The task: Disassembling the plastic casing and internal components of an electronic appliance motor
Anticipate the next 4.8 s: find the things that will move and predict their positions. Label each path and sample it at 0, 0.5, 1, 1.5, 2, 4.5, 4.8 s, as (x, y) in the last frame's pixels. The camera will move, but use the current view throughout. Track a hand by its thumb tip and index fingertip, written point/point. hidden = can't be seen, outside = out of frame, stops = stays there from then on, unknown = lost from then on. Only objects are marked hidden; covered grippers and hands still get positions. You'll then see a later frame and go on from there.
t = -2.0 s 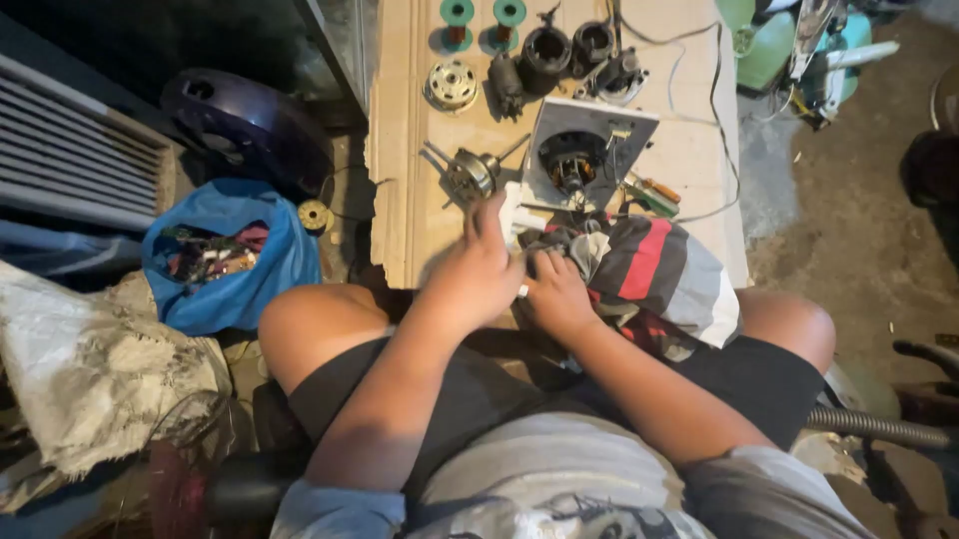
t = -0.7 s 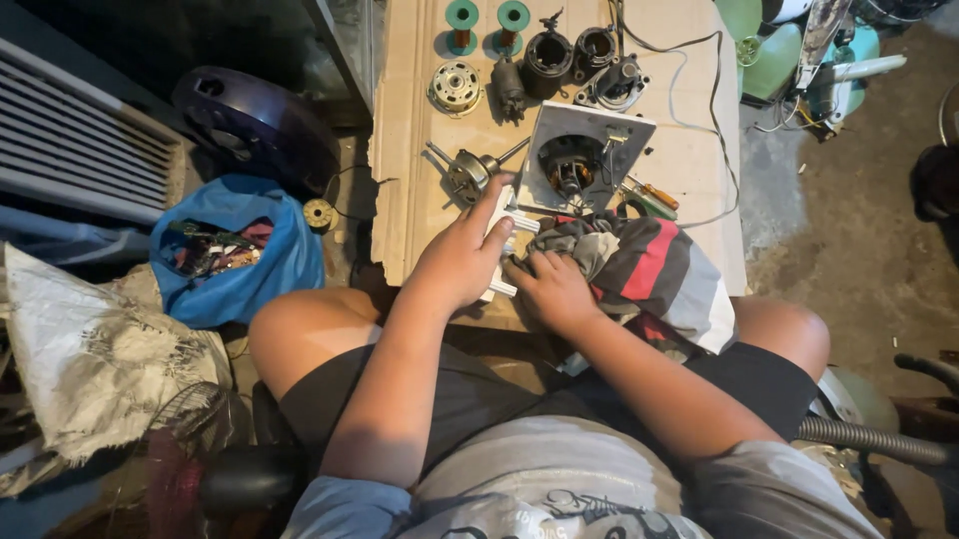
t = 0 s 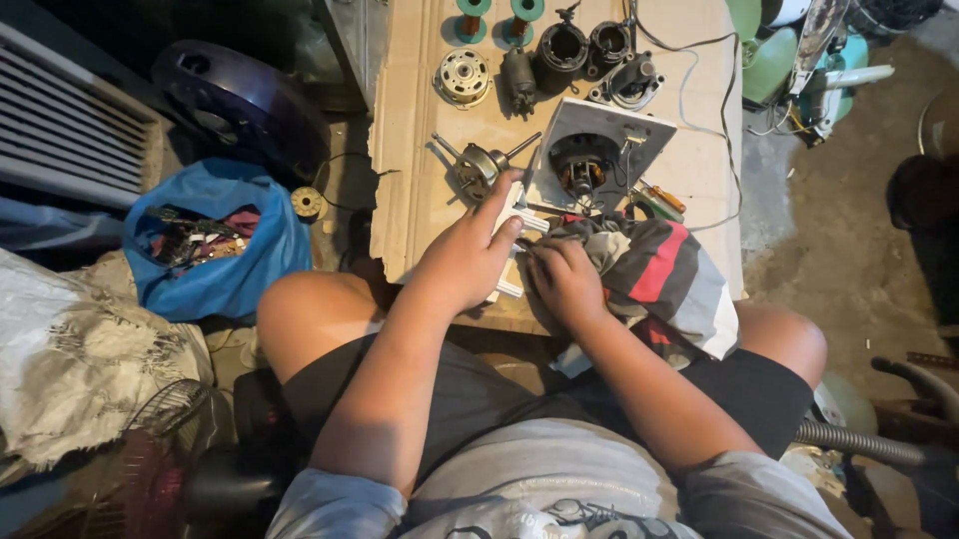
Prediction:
white plastic casing with posts: (511, 240) (511, 242) (522, 233) (530, 237) (530, 240) stops
red, black and grey striped cloth: (647, 284) (648, 283) (647, 282) (646, 283) (647, 286) (845, 179) (649, 222)
left hand: (518, 224)/(516, 171) (515, 225)/(514, 173) (529, 229)/(527, 176) (536, 232)/(531, 178) (538, 234)/(533, 180) (532, 223)/(522, 176) (531, 223)/(530, 172)
right hand: (530, 260)/(533, 248) (527, 279)/(519, 253) (526, 294)/(518, 271) (531, 302)/(522, 289) (531, 300)/(520, 287) outside (791, 242)/(791, 239)

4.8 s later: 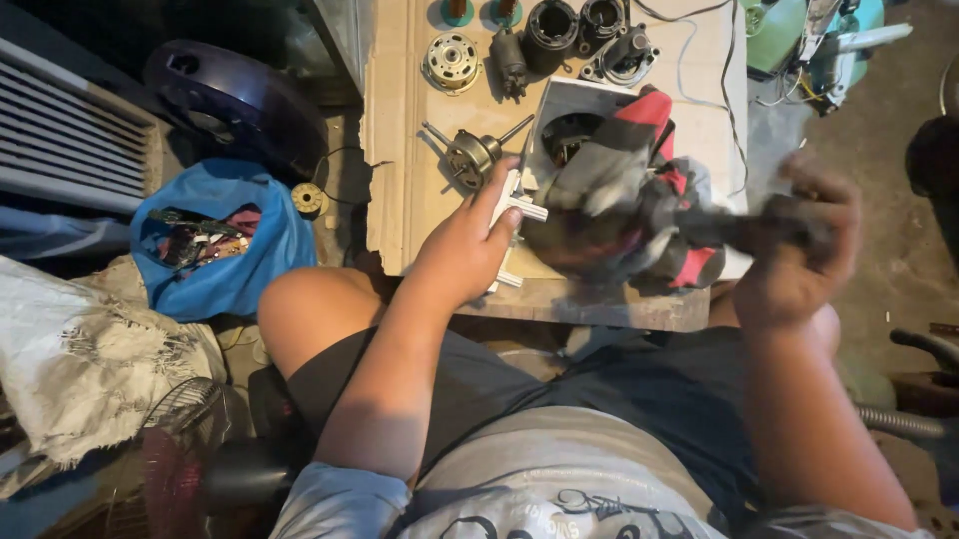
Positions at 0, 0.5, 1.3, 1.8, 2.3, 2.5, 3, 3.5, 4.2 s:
red, black and grey striped cloth: (637, 202) (626, 185) (651, 239) stops
left hand: (514, 209)/(512, 156) (515, 211)/(513, 155) (516, 217)/(510, 162) (509, 212)/(505, 155) (508, 220)/(506, 161) (505, 216)/(500, 161) (509, 218)/(507, 159) (518, 218)/(516, 161) (534, 223)/(531, 163)
right hand: (783, 216)/(783, 213) (591, 214)/(666, 166) (697, 236)/(722, 199) (760, 197)/(775, 197) (532, 283)/(548, 264) (534, 268)/(560, 263) (523, 278)/(533, 258) (521, 283)/(509, 269) (531, 282)/(509, 272)

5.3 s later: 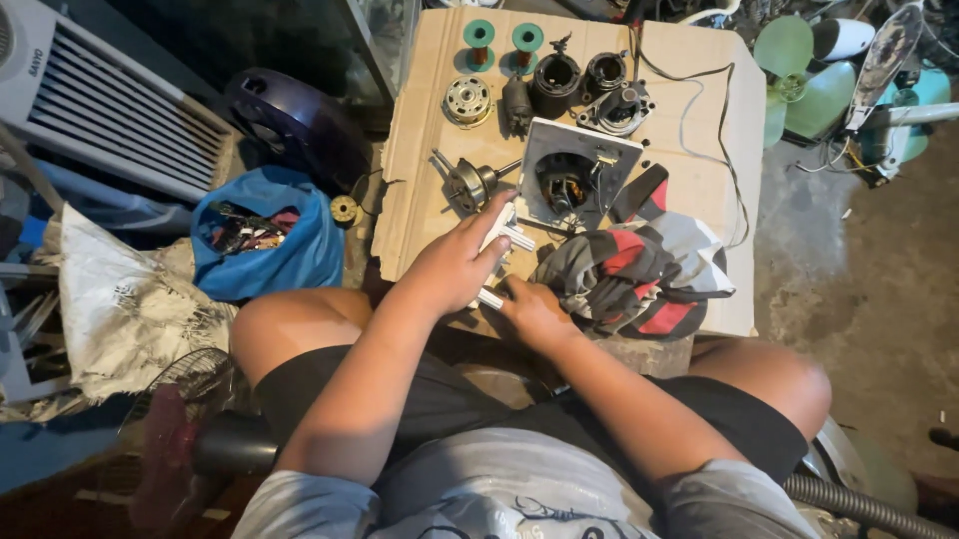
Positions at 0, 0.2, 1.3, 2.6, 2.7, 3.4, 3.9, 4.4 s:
right hand: (511, 310)/(498, 303) (506, 308)/(492, 299) (507, 319)/(498, 316) (518, 297)/(499, 284) (513, 308)/(495, 296) (521, 295)/(509, 282) (522, 302)/(512, 289) (512, 288)/(506, 279)

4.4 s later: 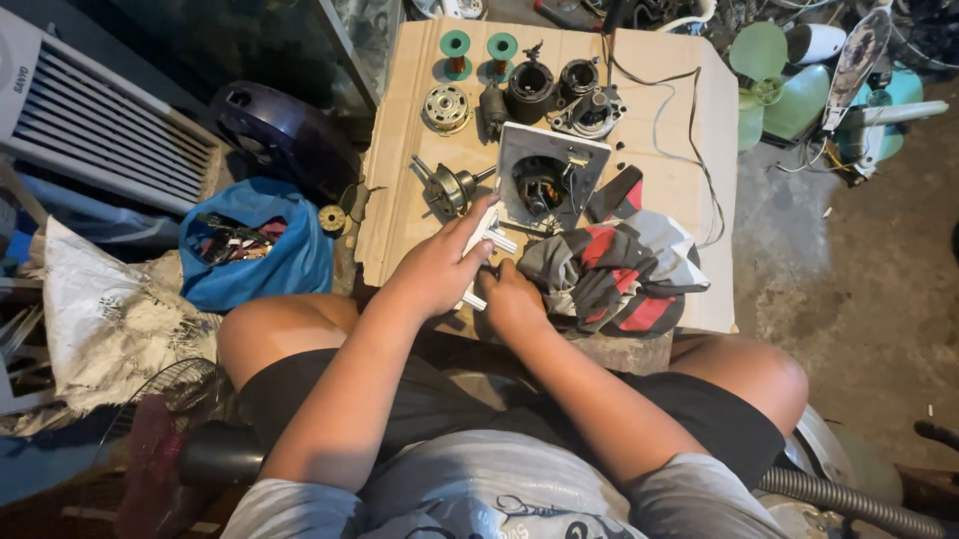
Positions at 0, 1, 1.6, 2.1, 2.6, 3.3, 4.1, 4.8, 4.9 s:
right hand: (493, 287)/(486, 279) (492, 294)/(484, 280) (488, 301)/(481, 291) (491, 310)/(494, 308) (489, 310)/(493, 308) (495, 302)/(484, 286) (491, 295)/(482, 288) (493, 292)/(489, 285) (495, 290)/(487, 279)

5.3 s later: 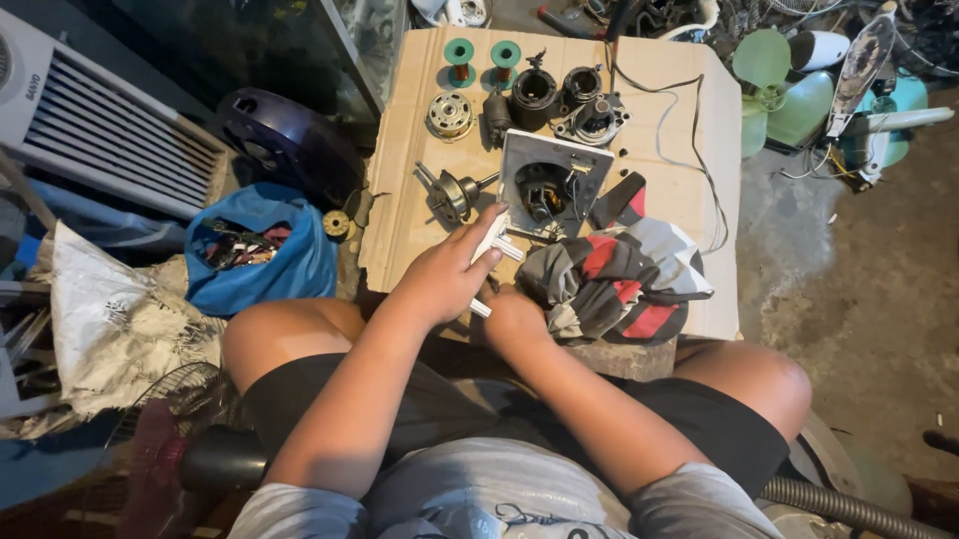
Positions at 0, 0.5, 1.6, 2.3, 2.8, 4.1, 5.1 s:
right hand: (493, 304)/(485, 294) (490, 315)/(495, 315) (490, 308)/(492, 309) (485, 324)/(492, 320) (497, 326)/(501, 319) (491, 326)/(494, 320) (488, 325)/(491, 320)

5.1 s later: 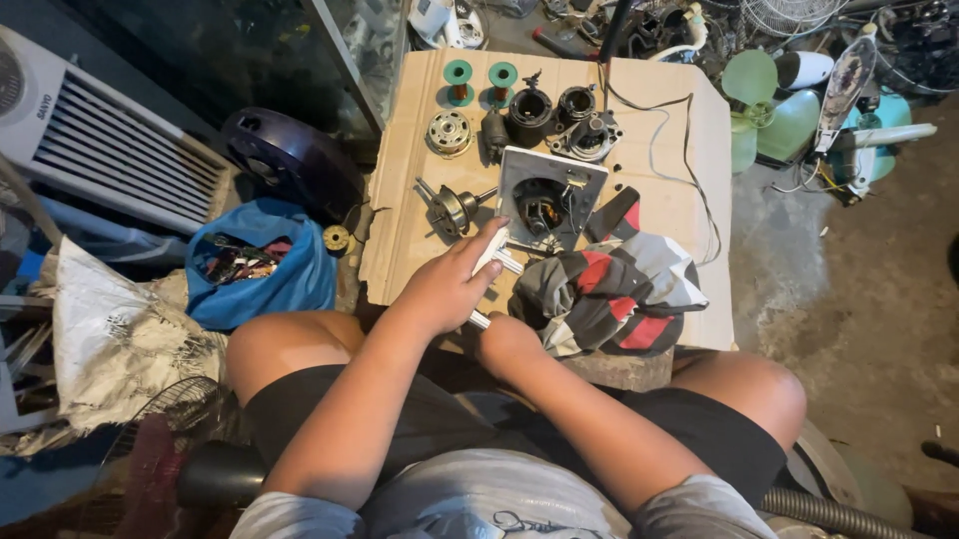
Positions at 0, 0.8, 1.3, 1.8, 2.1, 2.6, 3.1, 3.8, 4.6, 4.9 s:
right hand: (487, 337)/(490, 331) (485, 334)/(488, 329) (494, 337)/(497, 333) (491, 338)/(494, 331) (500, 340)/(500, 338) (497, 322)/(499, 322) (496, 322)/(497, 325) (499, 311)/(487, 294) (516, 319)/(507, 287) (517, 309)/(505, 284)

